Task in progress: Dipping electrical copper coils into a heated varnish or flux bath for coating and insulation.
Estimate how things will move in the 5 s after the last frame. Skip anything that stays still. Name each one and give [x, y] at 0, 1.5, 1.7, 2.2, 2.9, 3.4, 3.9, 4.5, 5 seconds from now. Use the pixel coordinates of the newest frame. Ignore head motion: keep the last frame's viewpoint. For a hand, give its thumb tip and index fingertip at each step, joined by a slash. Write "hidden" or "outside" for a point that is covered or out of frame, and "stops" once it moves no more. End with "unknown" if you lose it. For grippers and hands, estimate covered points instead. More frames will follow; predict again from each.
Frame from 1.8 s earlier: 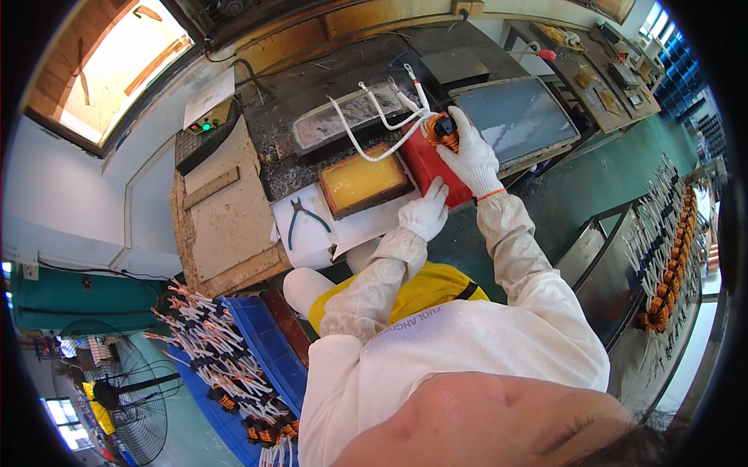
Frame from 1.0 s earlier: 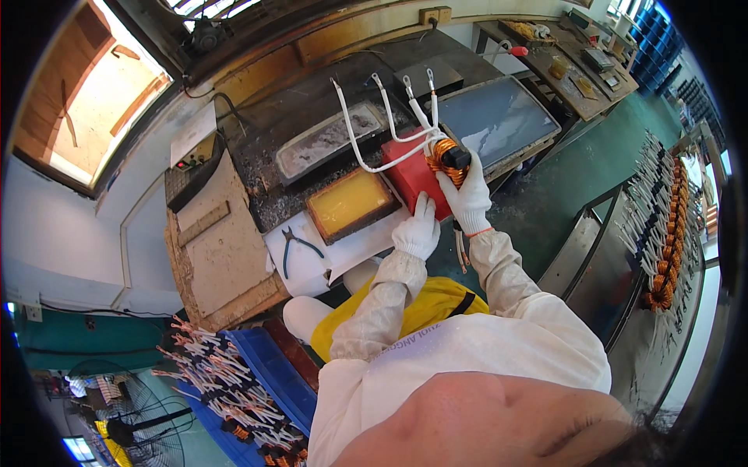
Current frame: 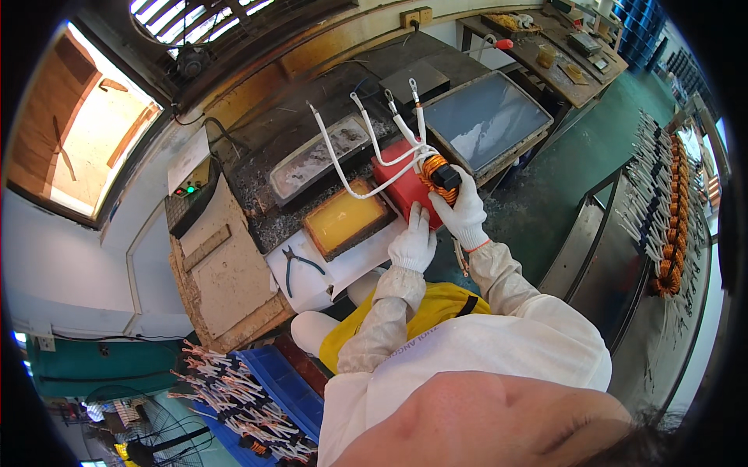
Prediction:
left hand: [432, 235]/[424, 211] [423, 191]/[426, 166] [420, 160]/[428, 139] [392, 154]/[393, 128] [394, 91]/[393, 86] [323, 158]/[321, 155] [337, 130]/[343, 123] [338, 113]/[336, 105] [425, 226]/[427, 203]

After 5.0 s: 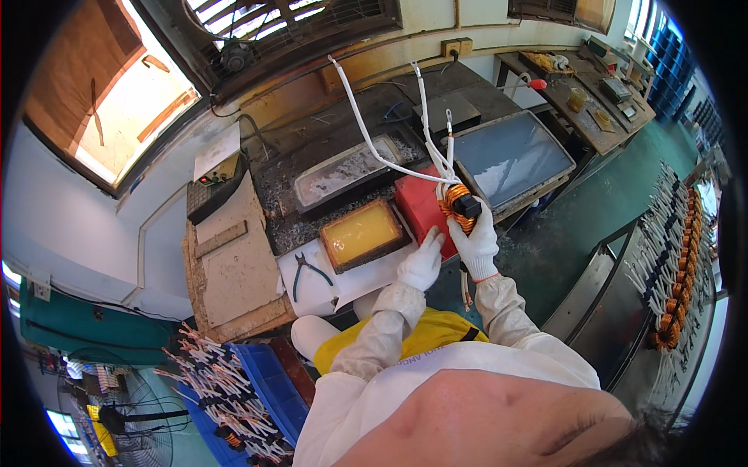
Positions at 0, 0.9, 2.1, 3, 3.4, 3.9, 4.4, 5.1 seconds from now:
left hand: [439, 255]/[444, 232] [394, 318]/[395, 310] [289, 347]/[281, 343] [286, 347]/[269, 344] [291, 346]/[270, 345] [290, 343]/[272, 343] [288, 343]/[272, 344] [440, 220]/[430, 200]

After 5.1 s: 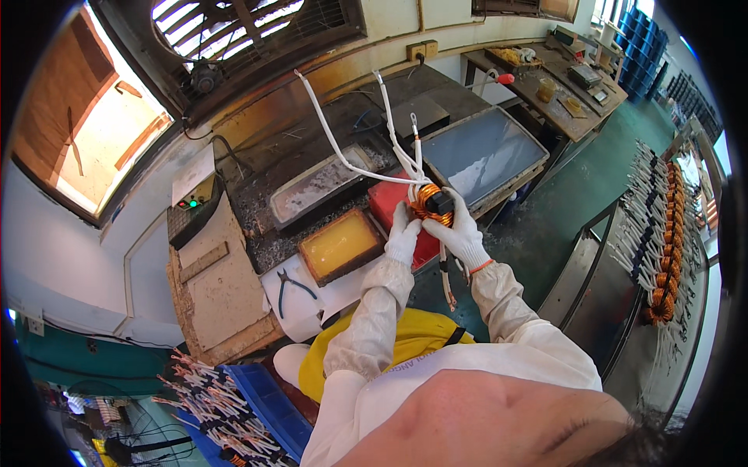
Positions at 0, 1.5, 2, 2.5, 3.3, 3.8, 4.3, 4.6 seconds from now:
copper toroidal coil with white leads: [431, 203] [215, 315] [220, 307] [223, 305] [224, 307] [249, 295] stops
left hand: [415, 222]/[403, 203] [213, 311]/[212, 312] [228, 301]/[212, 311] [244, 314]/[217, 320] [242, 326]/[223, 323] [258, 305]/[243, 304] [262, 375]/[242, 370] [286, 446]/[268, 447]
right hand: [427, 223]/[447, 191] [398, 210]/[394, 205] [401, 212]/[399, 208] [399, 210]/[397, 207] [398, 212]/[396, 207] [397, 211]/[396, 206] stops

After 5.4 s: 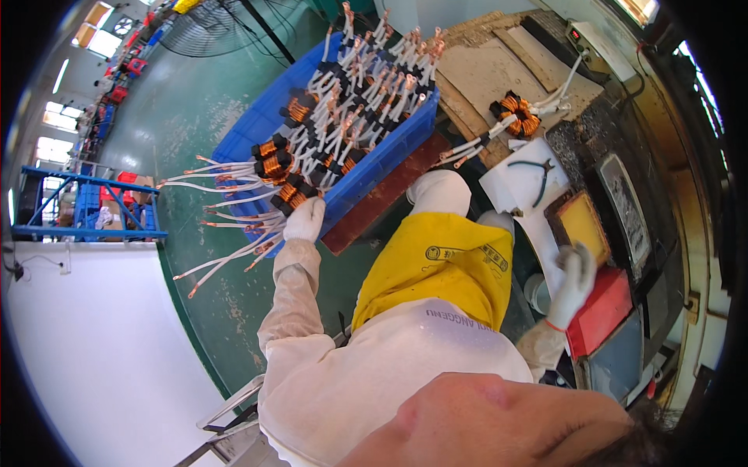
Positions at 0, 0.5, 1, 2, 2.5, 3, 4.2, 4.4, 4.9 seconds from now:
copper toroidal coil with white leads: [270, 148] [270, 148] [269, 147] [238, 132] [361, 187] [443, 229] [435, 211] [435, 212] [432, 218]
left hand: [320, 204]/[315, 199] [329, 196]/[325, 190] [258, 149]/[252, 139] [220, 136]/[219, 123] [327, 182]/[341, 166] [431, 231]/[455, 223] [383, 158]/[398, 166] [386, 149]/[402, 158] [392, 140]/[407, 157]
right hand: [571, 256]/[571, 244] [420, 230]/[416, 212] [405, 228]/[394, 223] [394, 231]/[384, 226] [390, 287]/[381, 268] [431, 243]/[449, 202] [428, 230]/[446, 197] [429, 231]/[444, 197] [427, 236]/[439, 201]

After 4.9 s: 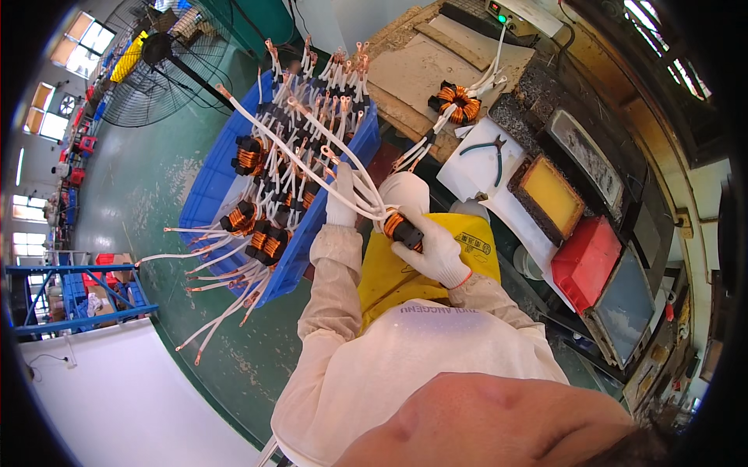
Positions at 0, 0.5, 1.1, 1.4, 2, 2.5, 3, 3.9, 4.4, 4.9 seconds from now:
left hand: [344, 165]/[363, 177] [318, 175]/[359, 176] [336, 157]/[359, 171] [309, 164]/[316, 160] [233, 172]/[229, 153] [153, 210]/[180, 191] [259, 169]/[285, 154] [282, 121]/[306, 119] [292, 114]/[312, 114] [306, 203]/[326, 205]

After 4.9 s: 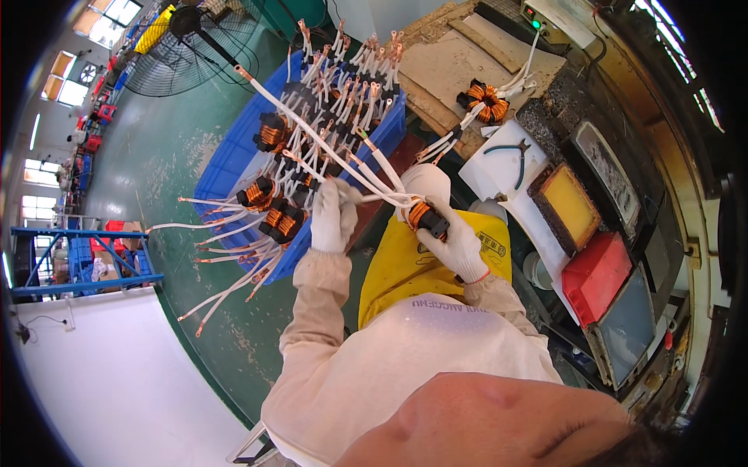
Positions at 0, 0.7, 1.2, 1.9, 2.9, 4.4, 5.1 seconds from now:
copper toroidal coil with white leads: [427, 219] [420, 222] [418, 223] [415, 224] [426, 217] [524, 253] [609, 286]
left hand: [326, 185]/[346, 189] [298, 196]/[308, 189] [236, 161]/[255, 146] [232, 169]/[263, 159] [398, 263]/[407, 270] [509, 250]/[522, 219] [531, 273]/[535, 260]
right hand: [423, 234]/[429, 200] [414, 238]/[422, 203] [414, 240]/[423, 204] [414, 240]/[422, 205] [423, 233]/[436, 202] [506, 277]/[533, 247] [600, 299]/[617, 293]

